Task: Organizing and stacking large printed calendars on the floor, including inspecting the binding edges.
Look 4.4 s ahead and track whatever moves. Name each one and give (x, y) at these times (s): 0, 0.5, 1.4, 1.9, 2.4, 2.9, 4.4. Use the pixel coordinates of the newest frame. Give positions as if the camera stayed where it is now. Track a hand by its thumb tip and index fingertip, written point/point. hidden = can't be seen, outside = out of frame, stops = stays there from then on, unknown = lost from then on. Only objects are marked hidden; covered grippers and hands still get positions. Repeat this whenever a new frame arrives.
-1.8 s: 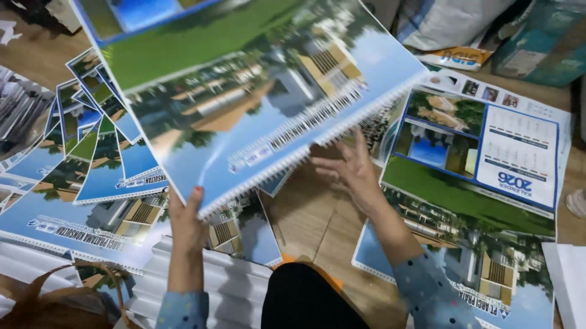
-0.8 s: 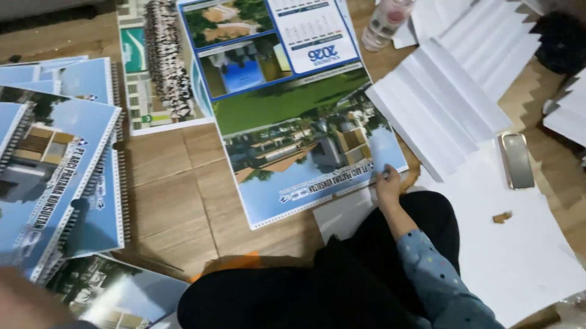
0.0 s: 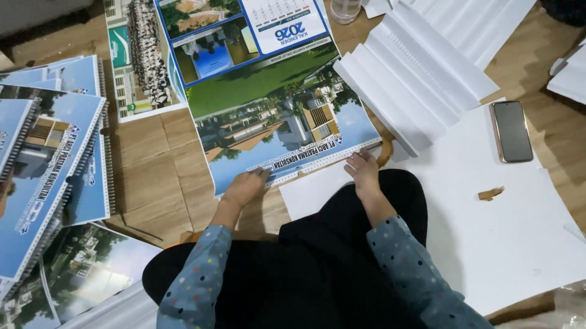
hole-punched 2026 calendar: (266, 73) (259, 77) (254, 107) (237, 104) (244, 107) stops
white wire binding coil: hidden hidden hidden hidden (434, 69) (438, 80) (309, 183)
left hand: (264, 188)/(269, 170) (243, 173)/(247, 167) (234, 216)/(237, 213) (232, 213)/(236, 210) (248, 210)/(245, 204) (279, 194)/(283, 187) (318, 192)/(313, 186)
right hand: (366, 150)/(362, 152) (322, 135)/(330, 127) (331, 156)/(339, 143) (322, 146)/(331, 137) (437, 94)/(451, 83) (436, 84)/(433, 84) (342, 214)/(353, 204)

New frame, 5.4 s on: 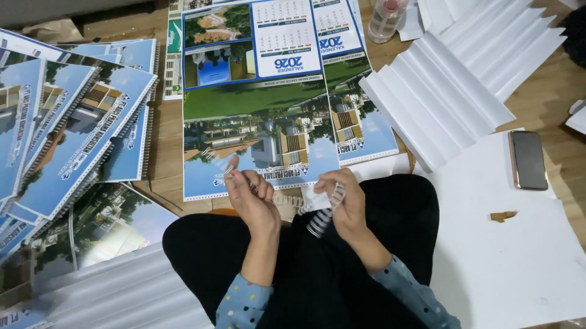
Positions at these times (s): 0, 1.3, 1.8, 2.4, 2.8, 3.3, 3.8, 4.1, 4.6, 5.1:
accordion-folded white paper: (110, 283) (110, 283) (110, 283) (109, 236) (112, 232) (65, 230) (300, 121) (439, 98) (457, 100) (449, 105)
white wire binding coil: (325, 215) (349, 205) hidden hidden hidden hidden hidden (452, 210) stops
left hand: (230, 171)/(233, 158) (266, 201)/(274, 201) (115, 276)/(103, 278) (80, 262)/(77, 276) (75, 277)/(67, 281) (28, 313)/(9, 316) (252, 139)/(248, 130) (387, 100)/(383, 94) (417, 99)/(408, 90) (309, 168)/(311, 163)
right hand: (328, 188)/(323, 175) (362, 162)/(350, 161) (446, 158)/(443, 163) (163, 179)/(172, 175) (159, 186)/(166, 186) (168, 185)/(168, 181) (405, 123)/(405, 123) (535, 113)/(533, 117) (551, 123)/(555, 122) (471, 192)/(477, 194)

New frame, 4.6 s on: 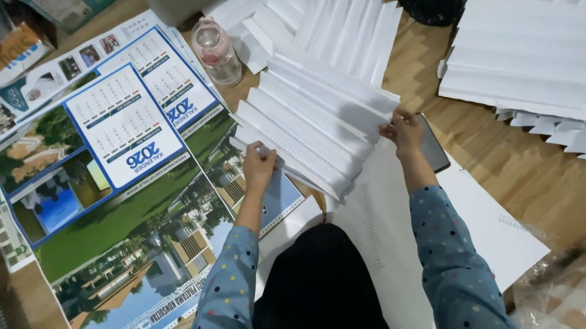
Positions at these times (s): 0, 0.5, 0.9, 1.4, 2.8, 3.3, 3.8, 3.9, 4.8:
hole-punched 2026 calendar: (128, 215) (128, 215) (128, 215) (128, 215) (116, 226) (117, 223) (117, 220) (120, 218) (118, 223)
accordion-folded white paper: (316, 123) (307, 136) stops
left hand: (272, 153)/(262, 145) (200, 286)/(201, 277) outside outside outside outside outside outside outside
right hand: (396, 118)/(399, 112) (364, 221)/(370, 218) (260, 256)/(260, 251) (361, 253)/(375, 245) (239, 290)/(232, 289) (228, 299)/(224, 294) (234, 295)/(229, 295) (234, 294)/(231, 295) (226, 295)/(229, 297)

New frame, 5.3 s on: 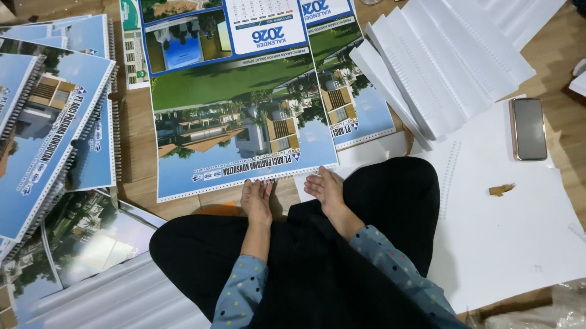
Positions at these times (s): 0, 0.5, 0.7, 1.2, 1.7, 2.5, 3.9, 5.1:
hole-punched 2026 calendar: (234, 80) (240, 79) (240, 80) (237, 79) (241, 79) (242, 78) (241, 55) (242, 49)
white wire binding coil: (289, 175) (293, 173) (297, 171) (299, 169) (302, 167) (302, 173) (347, 94) (350, 99)
white wire binding coil: (449, 178) (449, 178) (449, 178) (449, 178) (449, 178) (449, 178) (449, 178) (477, 176)
left hand: (257, 179)/(249, 179) (259, 177)/(250, 178) (261, 176)/(250, 177) (262, 172)/(254, 179) (269, 173)/(262, 180) (267, 176)/(262, 186) (231, 189)/(230, 187) (244, 177)/(244, 177)
right hand: (322, 166)/(318, 172) (322, 167)/(328, 168) (318, 166)/(328, 164) (324, 163)/(325, 165) (331, 160)/(333, 164) (339, 162)/(342, 163) (355, 79)/(374, 69) (480, 171)/(490, 163)

